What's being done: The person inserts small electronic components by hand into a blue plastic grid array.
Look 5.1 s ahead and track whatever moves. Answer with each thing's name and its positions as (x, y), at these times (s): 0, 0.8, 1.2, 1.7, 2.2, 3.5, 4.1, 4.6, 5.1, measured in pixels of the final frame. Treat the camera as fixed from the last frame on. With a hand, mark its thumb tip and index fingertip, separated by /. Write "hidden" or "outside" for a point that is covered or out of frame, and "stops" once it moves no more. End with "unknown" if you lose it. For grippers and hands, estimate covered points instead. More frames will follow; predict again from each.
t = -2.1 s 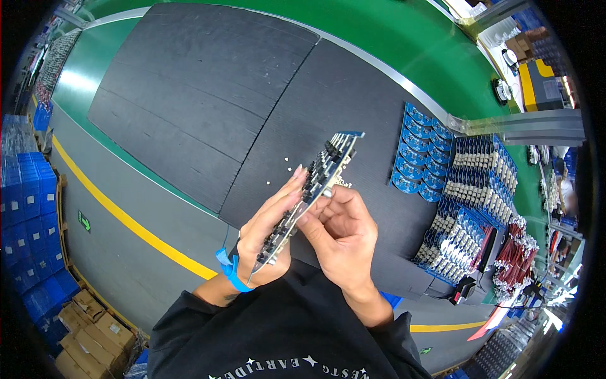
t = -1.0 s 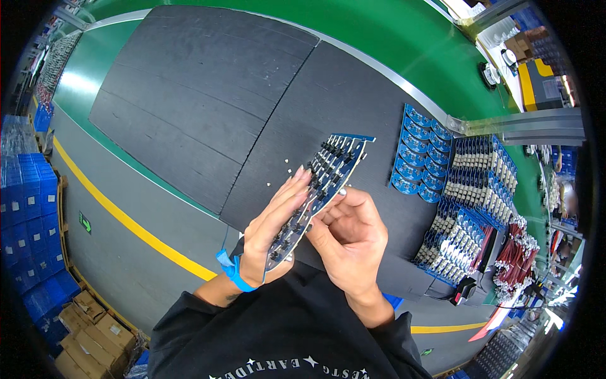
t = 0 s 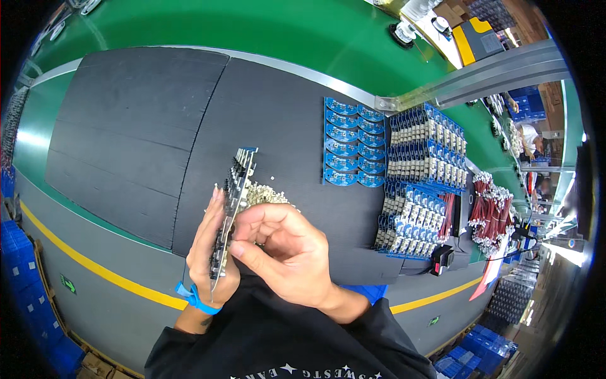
blue circuit board panel: (231, 210) (201, 202) (193, 203) (218, 238) (231, 252) (222, 243) (221, 248) (225, 246) (236, 244)
left hand: (224, 241)/(220, 210) (207, 234)/(196, 209) (209, 249)/(172, 215) (221, 256)/(203, 239) (230, 259)/(213, 253) (223, 252)/(208, 243) (219, 258)/(205, 251) (224, 253)/(210, 244) (232, 253)/(223, 246)
right hand: (237, 251)/(242, 215) (237, 247)/(245, 214) (272, 212)/(281, 194) (275, 207)/(287, 188) (275, 208)/(287, 186) (273, 204)/(283, 183) (257, 210)/(265, 187) (261, 205)/(273, 183) (263, 208)/(275, 182)

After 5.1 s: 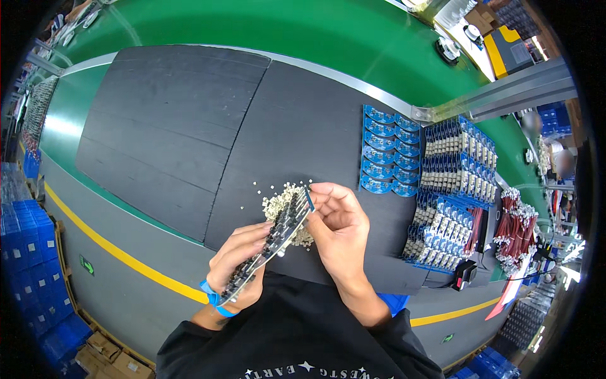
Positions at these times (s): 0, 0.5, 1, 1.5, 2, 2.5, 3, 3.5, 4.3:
blue circuit board panel: (271, 243) (273, 243) (247, 233) (256, 237) (262, 237) (269, 236) (272, 237) stops
left hand: (266, 251)/(259, 243) (267, 250)/(260, 244) (238, 250)/(231, 240) (248, 248)/(242, 241) (260, 246)/(252, 239) (263, 245)/(260, 237) unknown
right hand: (301, 209)/(315, 185) (298, 211)/(312, 189) (281, 214)/(293, 185) (289, 215)/(302, 184) (293, 208)/(305, 183) (294, 212)/(308, 183) (294, 213)/(306, 184) (301, 207)/(313, 183) (302, 215)/(315, 184)

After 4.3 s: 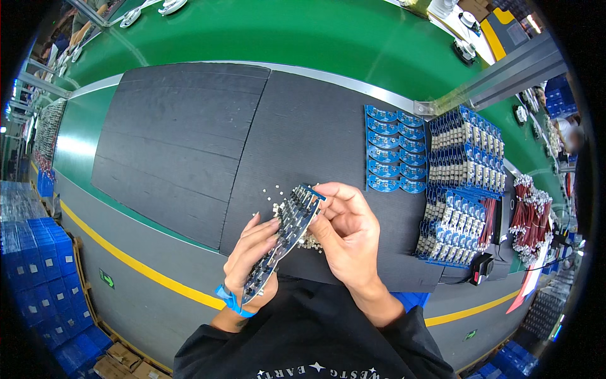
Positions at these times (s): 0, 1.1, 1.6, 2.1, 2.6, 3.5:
blue circuit board panel: (284, 239) (288, 234) (277, 229) (286, 232) (287, 230) (316, 221)
left hand: (273, 249)/(273, 238) (272, 241)/(275, 233) (266, 238)/(266, 230) (269, 242)/(274, 234) (279, 247)/(273, 230) (301, 250)/(312, 229)
right hand: (308, 217)/(318, 186) (320, 216)/(329, 185) (321, 213)/(329, 186) (321, 213)/(329, 183) (322, 215)/(331, 187) (360, 205)/(323, 183)

